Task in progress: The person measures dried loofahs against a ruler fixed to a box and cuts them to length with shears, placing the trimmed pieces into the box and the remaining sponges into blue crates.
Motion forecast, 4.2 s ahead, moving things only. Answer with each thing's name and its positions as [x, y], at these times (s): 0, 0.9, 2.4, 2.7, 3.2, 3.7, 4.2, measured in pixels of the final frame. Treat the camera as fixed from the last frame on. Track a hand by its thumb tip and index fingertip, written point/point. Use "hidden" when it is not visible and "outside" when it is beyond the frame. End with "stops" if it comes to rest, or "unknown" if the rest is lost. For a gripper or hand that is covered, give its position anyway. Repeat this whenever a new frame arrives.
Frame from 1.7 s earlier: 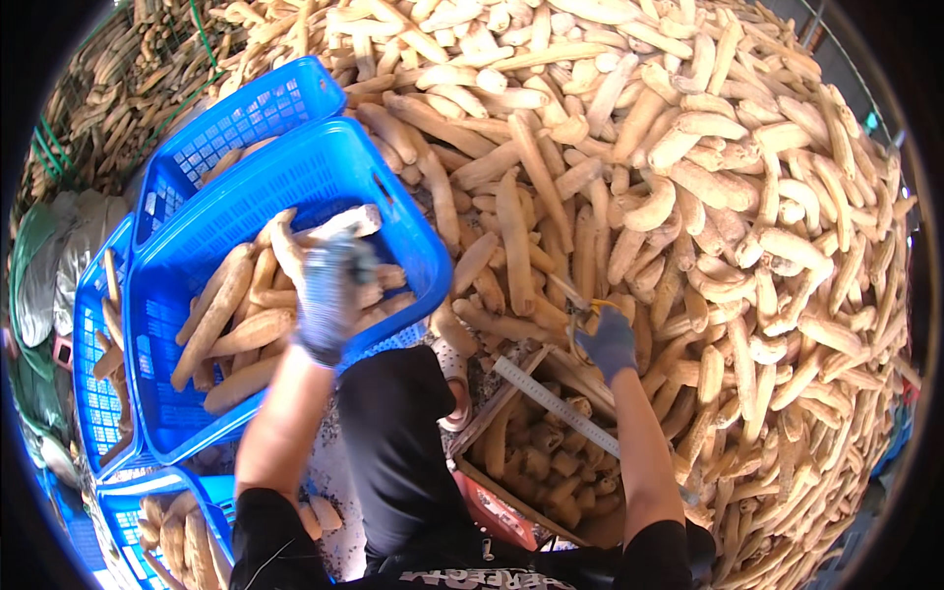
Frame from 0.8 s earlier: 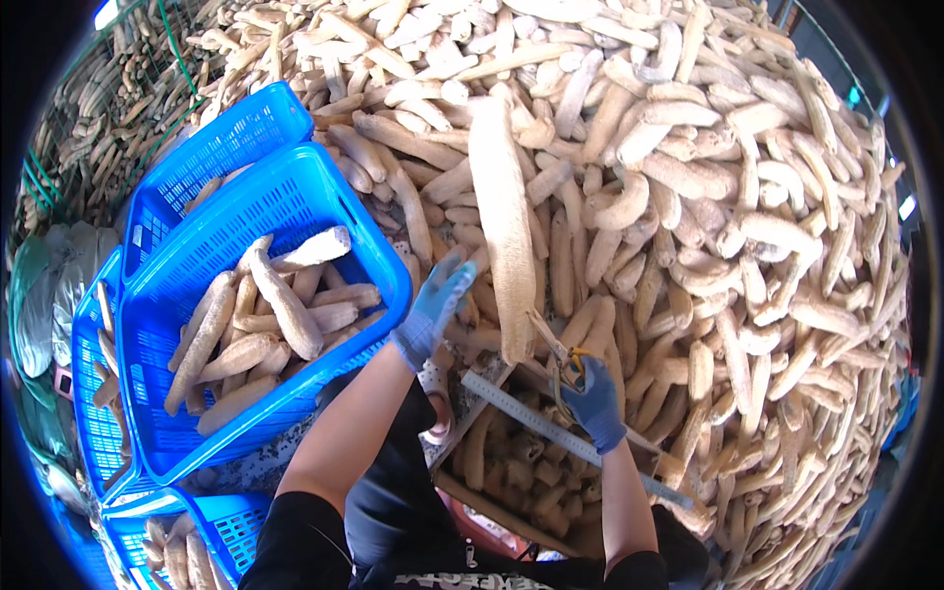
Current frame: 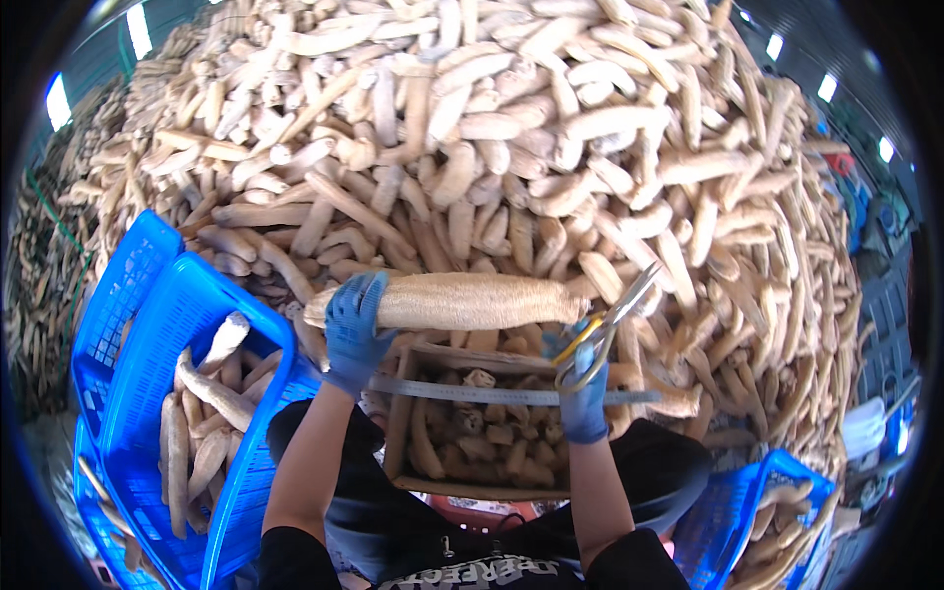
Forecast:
yellow-handled shears: [602, 332] [647, 416] [558, 416] [535, 448] [580, 409] [561, 380] [428, 318]
long thick dried loofah: [447, 301] [465, 374] [502, 378] [482, 402] [447, 417] [260, 315] [98, 332]
left hand: [396, 323]/[382, 275] [458, 371]/[474, 347] [402, 411]/[426, 358] [381, 424]/[410, 376] [394, 427]/[419, 372] [214, 357]/[223, 345] [211, 314]/[222, 305]
right hand: [584, 346]/[578, 325] [651, 410]/[638, 408] [533, 429]/[570, 404] [515, 456]/[537, 460] [563, 410]/[567, 393] [568, 380]/[549, 378] [420, 328]/[440, 309]

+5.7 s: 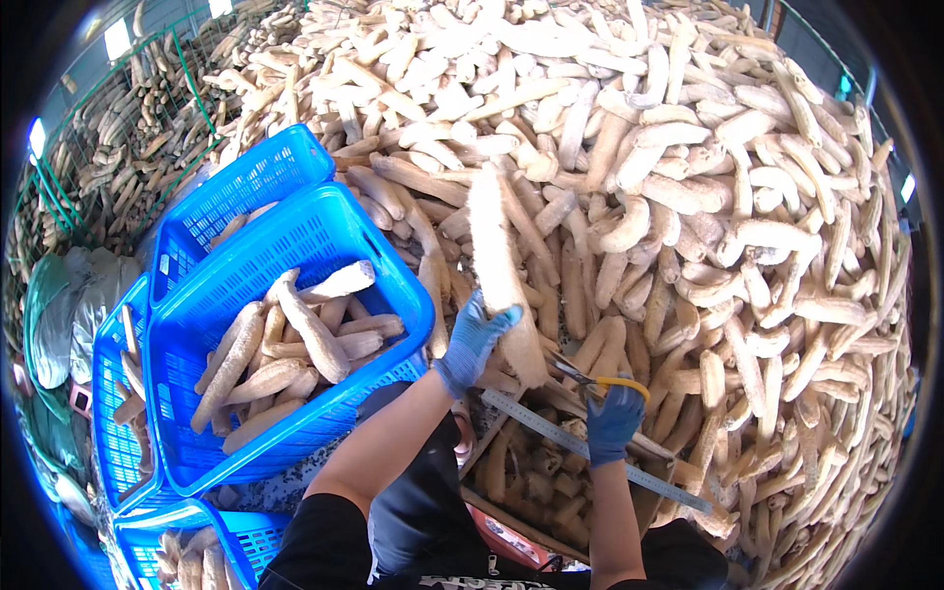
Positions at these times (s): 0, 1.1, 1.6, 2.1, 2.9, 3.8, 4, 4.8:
yellow-handled shears: [593, 386] [642, 423] outside [762, 477] [653, 383] [609, 438] [619, 424] [586, 347]
straight dried loofah: [501, 277] [540, 341] outside hidden hidden hidden hidden hidden
tan dried loofah: hidden hidden hidden hidden [635, 315] [112, 317] [98, 402] hidden
left hand: [517, 308]/[509, 287] [471, 285]/[479, 273] [448, 293]/[470, 289] [482, 293]/[483, 286] [528, 330]/[536, 328] [129, 355]/[142, 331] [144, 349]/[147, 339] [428, 267]/[443, 265]
right hand: [591, 395]/[616, 378] [647, 447]/[631, 427] outside [743, 498]/[759, 492] [643, 393]/[650, 387] [615, 408]/[601, 408] [627, 415]/[622, 411] [583, 364]/[596, 348]

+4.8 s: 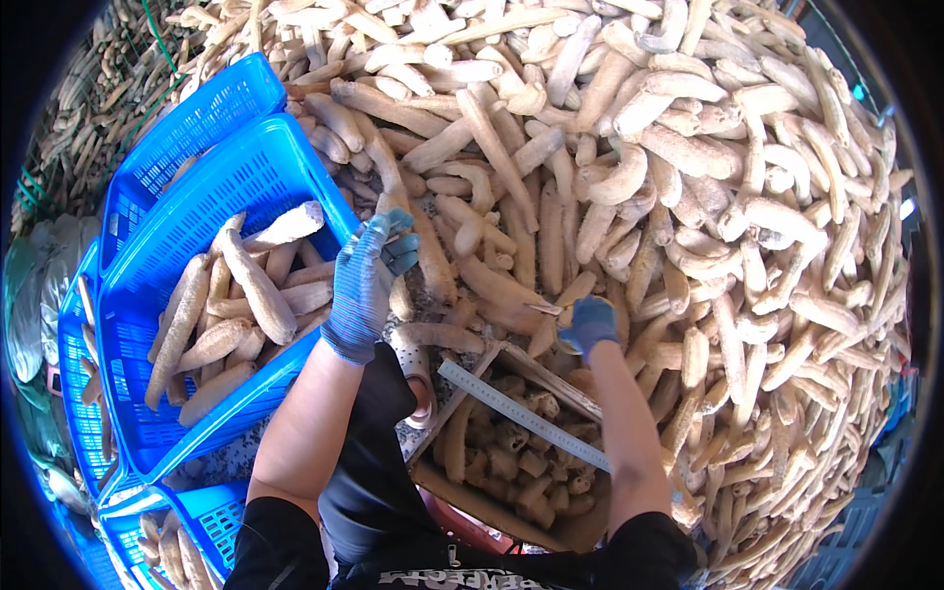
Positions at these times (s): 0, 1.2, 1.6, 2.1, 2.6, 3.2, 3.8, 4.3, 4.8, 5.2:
yellow-handled shears: [568, 311] [574, 415] [571, 452] [571, 453] [578, 479] [557, 491] [665, 457] [710, 471] [659, 505] [653, 515]
long curved tapered loofah: [501, 292] [550, 206] [505, 272] [585, 290] [599, 329] [441, 104] [594, 246] [648, 398] [587, 393] [574, 391]
left hand: [378, 220]/[400, 214] [430, 228]/[430, 231] [475, 187]/[468, 184] [292, 447]/[287, 436] [298, 390]/[286, 356] [399, 200]/[375, 150] [445, 310]/[475, 255] [560, 387]/[582, 312] [554, 380]/[589, 363] [540, 377]/[571, 357]
right hand: [563, 330]/[580, 314] [562, 441]/[594, 421] [555, 472]/[588, 453] [563, 467]/[571, 454] [567, 490]/[579, 481] [544, 500]/[540, 498] [656, 457]/[648, 448] [705, 456]/[706, 451] [672, 494]/[669, 484] [671, 508]/[663, 494]

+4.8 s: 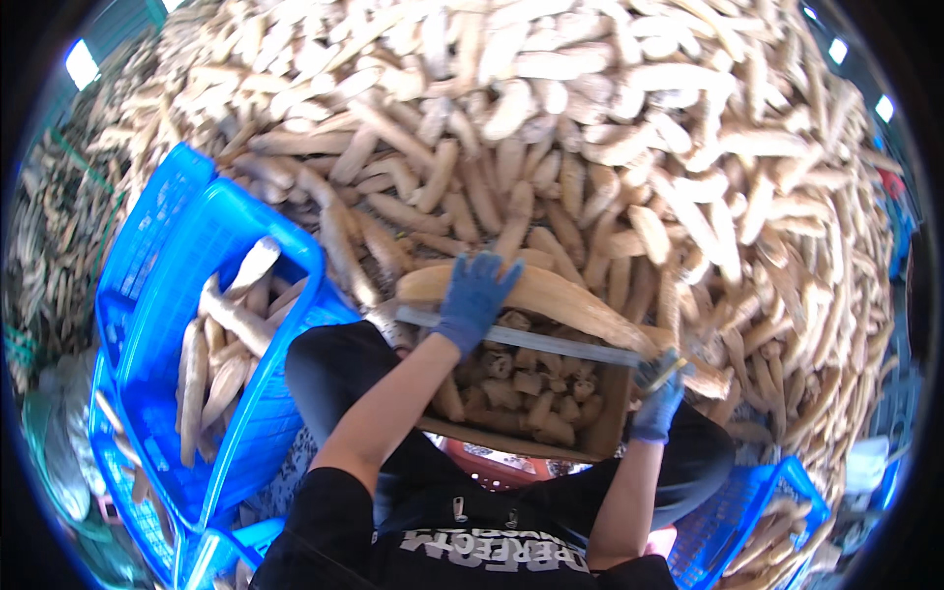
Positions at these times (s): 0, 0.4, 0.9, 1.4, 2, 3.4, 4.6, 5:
yellow-handled shears: [664, 375] [659, 385] [641, 391] [571, 384] [550, 409] [565, 293] [509, 276] [501, 331]
long curved tapered loofah: [531, 291] [523, 297] [523, 296] [518, 293] [489, 321] [182, 369] [207, 424] [207, 424]
rough brownish loofah: hidden hidden [382, 245] [382, 245] [382, 245] [382, 245] [413, 197] [404, 175]
left hand: [495, 291]/[517, 262] [488, 297]/[504, 266] [483, 302]/[498, 262] [464, 310]/[479, 258] [445, 333]/[474, 291] [201, 376]/[215, 364] [392, 237]/[409, 251] [398, 242]/[392, 235]
right hand: [671, 357]/[665, 351] [674, 370]/[661, 361] [630, 392]/[622, 389] [543, 395]/[578, 378] [540, 405]/[532, 417] [566, 279]/[555, 284] [509, 288]/[515, 289] [503, 337]/[498, 337]

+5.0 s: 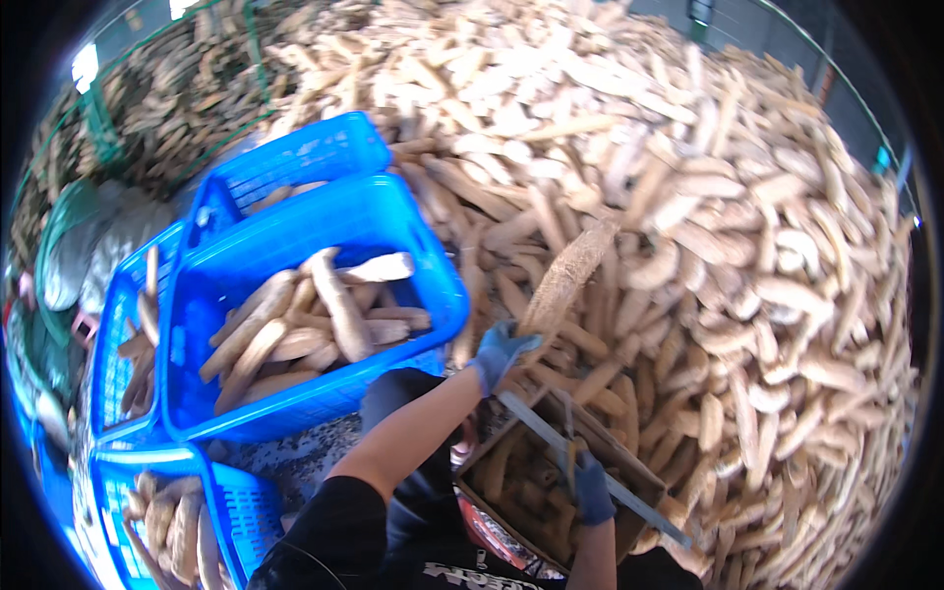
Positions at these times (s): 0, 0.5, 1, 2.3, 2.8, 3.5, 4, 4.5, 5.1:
yellow-handled shears: [571, 450] [591, 455] [572, 417] [563, 376] [639, 398] [690, 396] [731, 432] [748, 465] [728, 467]
rough brownish loofah: [566, 283] [396, 225] [140, 318] hidden hidden hidden hidden hidden hidden
curved pale loofah: hidden hidden hidden [513, 259] [550, 314] [587, 369] [633, 400] [661, 428] [647, 418]
left hand: [541, 339]/[534, 328] [367, 272]/[378, 271] [155, 289]/[165, 282] [530, 285]/[514, 263] [550, 324]/[553, 300] [525, 298]/[527, 298] [542, 330]/[552, 341] [567, 354]/[577, 349] [588, 369]/[585, 323]
right hand: [571, 456]/[565, 453] [580, 442]/[570, 440] [569, 434]/[574, 426] [557, 396]/[584, 376] [629, 392]/[615, 390] [672, 399]/[669, 400] [714, 427]/[717, 421] [738, 459]/[738, 453] [725, 452]/[718, 464]

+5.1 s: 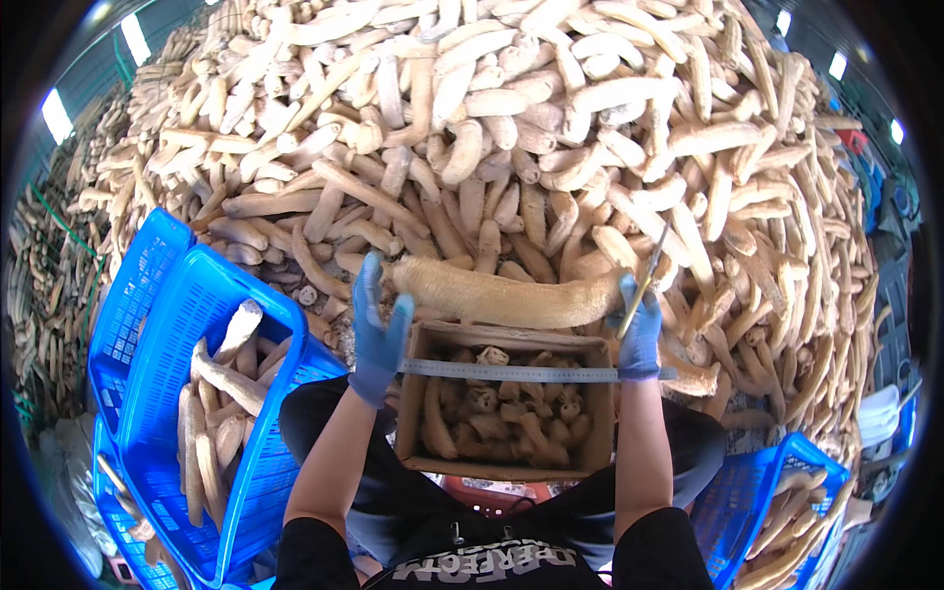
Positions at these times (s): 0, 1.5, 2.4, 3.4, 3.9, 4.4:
yellow-handled shears: [642, 288] [548, 297] [523, 326] [478, 260] [507, 330] [619, 321]
curved pale loofah: [504, 299] [237, 225] [219, 345] stops
short straight loofah: [488, 246] hidden hidden [429, 225] [450, 241] [515, 312]
left hand: [405, 297]/[373, 260] [226, 325]/[250, 306] [252, 308]/[275, 299] [312, 270]/[325, 266] [421, 303]/[401, 261] [460, 327]/[437, 270]
right hand: [626, 276]/[630, 290] [524, 304]/[526, 293] [509, 321]/[507, 312] [481, 270]/[491, 267] [503, 331]/[496, 330] [587, 330]/[598, 317]

